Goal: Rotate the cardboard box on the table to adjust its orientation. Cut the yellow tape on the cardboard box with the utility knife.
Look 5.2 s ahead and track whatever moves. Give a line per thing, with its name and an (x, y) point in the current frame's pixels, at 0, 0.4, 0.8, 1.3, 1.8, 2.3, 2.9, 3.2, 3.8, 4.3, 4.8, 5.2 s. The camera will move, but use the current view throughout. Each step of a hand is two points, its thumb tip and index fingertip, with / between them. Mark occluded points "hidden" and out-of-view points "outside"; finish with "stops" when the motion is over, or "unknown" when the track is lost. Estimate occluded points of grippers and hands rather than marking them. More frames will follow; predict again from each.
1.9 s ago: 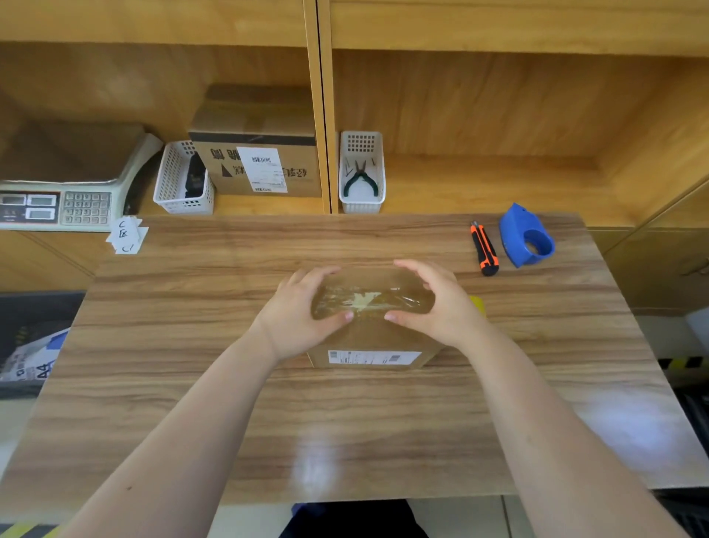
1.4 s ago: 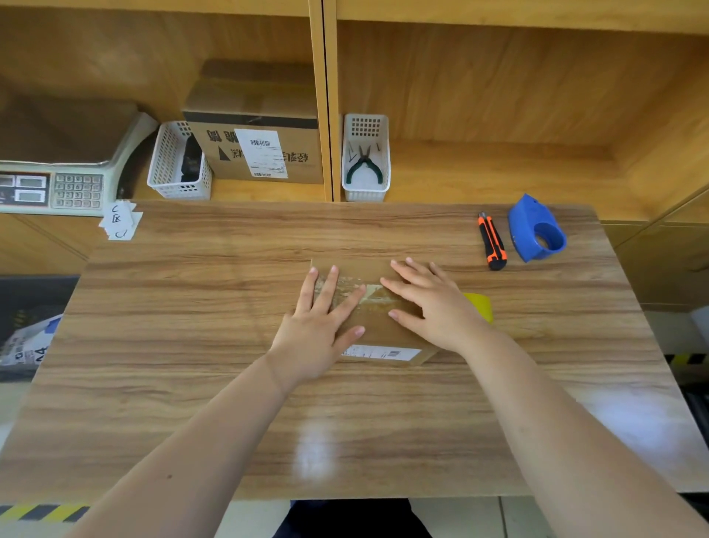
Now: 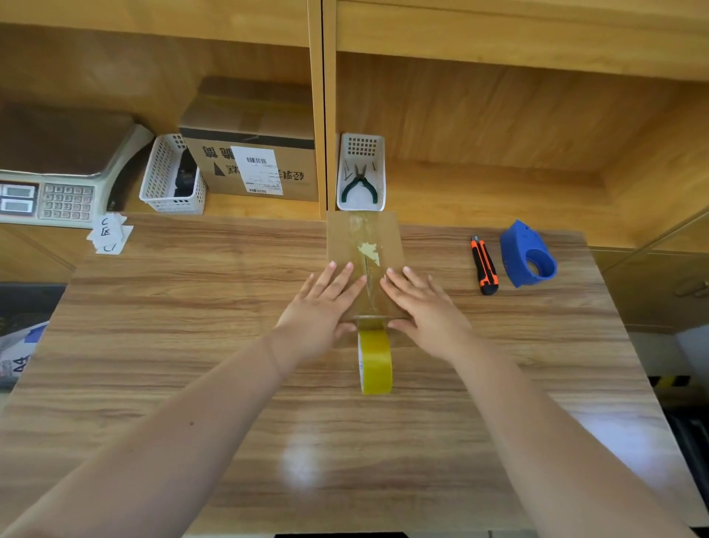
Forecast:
small taped cardboard box: (366, 270) (367, 270) (389, 252) (413, 240) (413, 240) (414, 240) (414, 252) stops
roll of yellow tape: (374, 362) (374, 362) (374, 362) (374, 362) (374, 362) (374, 362) (397, 338) (396, 330) (400, 346) (399, 350) (385, 357) (367, 354)
orange and black utility knife: (484, 265) (484, 265) (484, 265) (488, 258) (482, 261) (481, 250) (481, 290) (482, 293) (482, 296) (467, 301) (467, 324) (443, 361)
left hand: (358, 323)/(363, 273) (361, 322)/(363, 281) (395, 295)/(396, 261) (416, 280)/(415, 252) (415, 280)/(415, 252) (409, 271)/(367, 249) (428, 312)/(423, 339) (424, 307)/(413, 334) (436, 314)/(420, 332) (431, 318)/(414, 348) (423, 346)/(401, 357) (395, 377)/(384, 371)
right hand: (389, 322)/(383, 274) (395, 319)/(390, 277) (422, 300)/(415, 272) (489, 280)/(492, 272) (475, 279)/(485, 281) (489, 270)/(474, 262) (493, 314)/(478, 295) (492, 305)/(488, 303) (484, 306)/(513, 305) (474, 309)/(501, 309) (475, 335)/(487, 328) (455, 371)/(459, 375)

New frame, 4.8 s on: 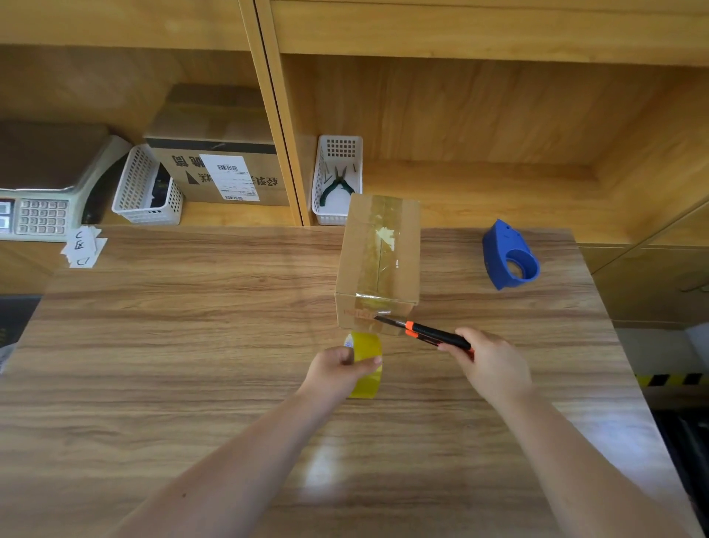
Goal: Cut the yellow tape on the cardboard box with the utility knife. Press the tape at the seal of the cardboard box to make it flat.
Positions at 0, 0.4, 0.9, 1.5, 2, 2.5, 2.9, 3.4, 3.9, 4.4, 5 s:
roll of yellow tape: (364, 365) (346, 363) (340, 375) (346, 380) stops
orange and black utility knife: (432, 335) (410, 374) (406, 387) (404, 393) (407, 398) stops
left hand: (383, 359)/(365, 370) (360, 391)/(347, 385) (339, 400)/(347, 388) (342, 406)/(354, 399) (357, 379)/(355, 347) (361, 308)/(337, 242) (366, 318)/(350, 267) (384, 305)/(380, 255) (366, 304)/(380, 257) (380, 306)/(376, 246) (360, 304)/(384, 248)
right hand: (442, 346)/(456, 338) (424, 383)/(429, 387) (423, 399)/(423, 395) (420, 407)/(421, 407) (421, 381)/(429, 366) (378, 314)/(393, 267) (369, 302)/(382, 263) (378, 298)/(386, 273) (383, 309)/(387, 274) (378, 302)/(391, 253) (394, 307)/(391, 251)

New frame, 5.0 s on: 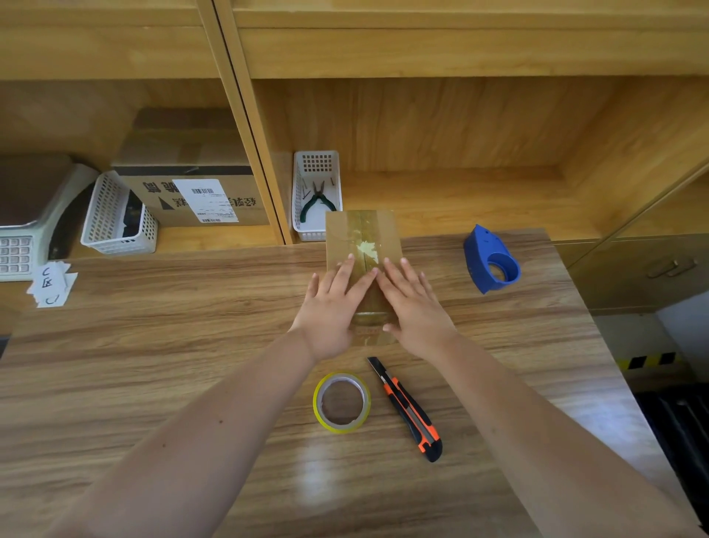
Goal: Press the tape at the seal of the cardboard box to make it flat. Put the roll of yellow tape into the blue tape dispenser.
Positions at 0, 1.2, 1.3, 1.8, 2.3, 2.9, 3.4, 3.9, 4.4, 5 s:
roll of yellow tape: (341, 403) (340, 400) (341, 399) (359, 406) (356, 404) (359, 406) (381, 398) (384, 397) (383, 386) (366, 386)
left hand: (351, 322)/(371, 264) (358, 433)/(363, 390) (352, 429)/(366, 390) (351, 416)/(364, 379) (372, 424)/(351, 365) (379, 428)/(361, 367) (394, 408)/(374, 354) (401, 399)/(378, 350) (384, 356)/(377, 358) (376, 326)/(374, 344)
right hand: (385, 322)/(377, 266) (359, 425)/(372, 377) (360, 424)/(369, 381) (376, 382)/(372, 383) (365, 375)/(360, 373) (374, 370)/(371, 374) (392, 350)/(387, 361) (397, 339)/(390, 345) (388, 333)/(379, 337) (415, 336)/(415, 343)

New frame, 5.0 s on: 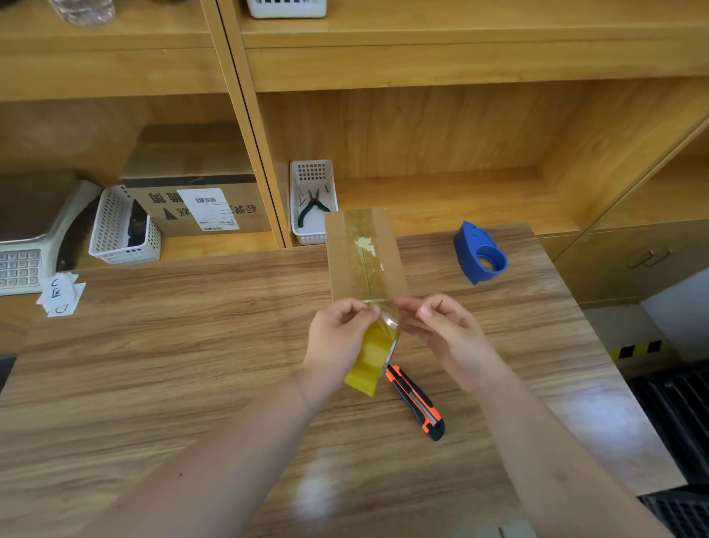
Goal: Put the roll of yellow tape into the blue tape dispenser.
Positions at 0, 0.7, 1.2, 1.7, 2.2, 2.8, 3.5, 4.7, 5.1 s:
roll of yellow tape: (372, 358) (373, 358) (390, 353) (387, 358) (385, 360) (375, 348) (366, 339) (363, 306) (400, 280)
left hand: (378, 306)/(377, 323) (373, 302)/(377, 326) (381, 318)/(380, 328) (385, 332)/(364, 299) (376, 332)/(369, 322) (370, 347)/(348, 301) (356, 364)/(358, 310) (361, 351)/(334, 256) (417, 316)/(388, 232)
right hand: (414, 310)/(414, 317) (386, 325)/(383, 307) (391, 318)/(388, 309) (386, 325)/(383, 323) (381, 330)/(380, 330) (375, 321)/(372, 321) (374, 360)/(367, 305) (355, 358)/(388, 286) (402, 320)/(430, 262)

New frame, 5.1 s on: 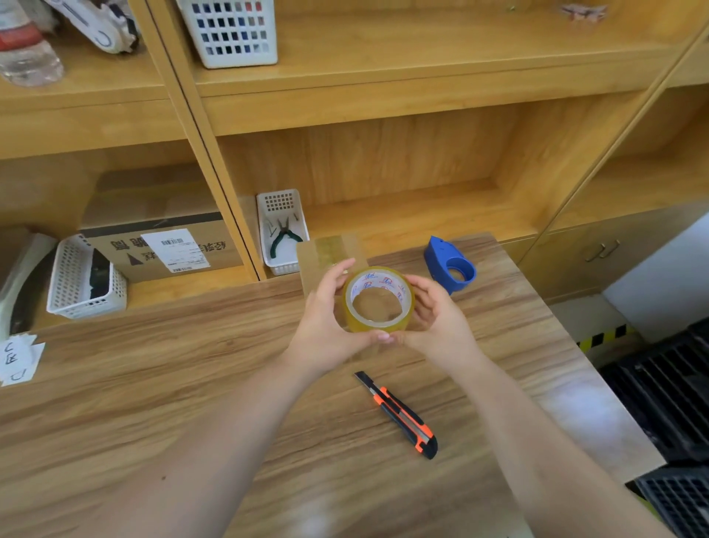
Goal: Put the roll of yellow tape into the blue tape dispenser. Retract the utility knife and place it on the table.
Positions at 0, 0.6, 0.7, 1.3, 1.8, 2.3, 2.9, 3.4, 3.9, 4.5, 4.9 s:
roll of yellow tape: (378, 302) (442, 267) (449, 265) (477, 259) (484, 260) (484, 269) (492, 258) stops
orange and black utility knife: (400, 416) (400, 416) (400, 416) (400, 416) (400, 416) (400, 416) (400, 416) (400, 416) (400, 416) (394, 402) (416, 414)
left hand: (398, 337)/(361, 258) (463, 255)/(432, 222) (455, 231)/(438, 221) (472, 216)/(474, 217) (492, 214)/(470, 217) (495, 230)/(479, 229) (484, 235)/(488, 228) (456, 280)/(459, 266) (402, 381)/(409, 364) (386, 397)/(393, 397) (406, 394)/(413, 392)
right hand: (385, 342)/(404, 282) (458, 289)/(476, 240) (466, 286)/(482, 241) (490, 262)/(508, 236) (488, 260)/(508, 240) (486, 268)/(506, 249) (496, 257)/(498, 244) (474, 292)/(476, 278) (425, 392)/(424, 377) (400, 421)/(403, 402) (407, 385)/(404, 423)

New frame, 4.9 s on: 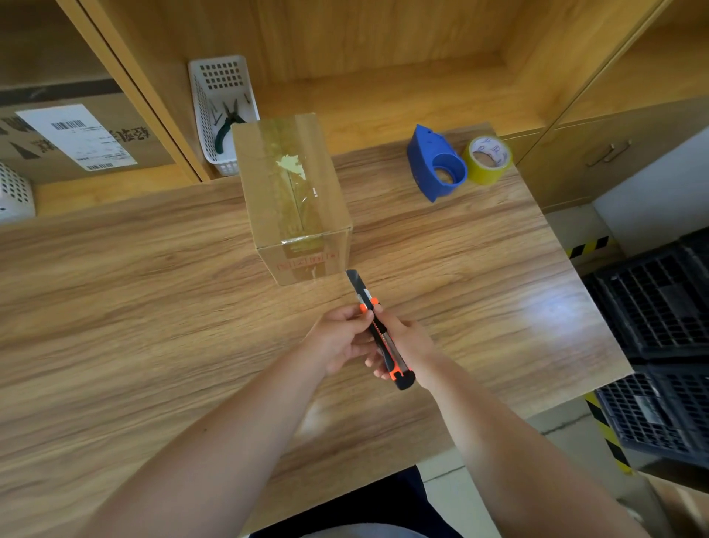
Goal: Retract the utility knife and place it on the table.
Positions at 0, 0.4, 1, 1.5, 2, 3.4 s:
orange and black utility knife: (382, 335) (387, 329) (407, 300) (417, 242) (408, 189) (408, 171)
left hand: (372, 316)/(380, 313) (377, 305)/(381, 303) (399, 271)/(398, 270) (412, 222)/(408, 211) (392, 181)/(402, 188) (394, 175)/(402, 164)
right hand: (372, 306)/(368, 345) (379, 311)/(378, 335) (408, 323)/(395, 310) (435, 275)/(432, 264) (422, 212)/(418, 206) (418, 184)/(417, 180)

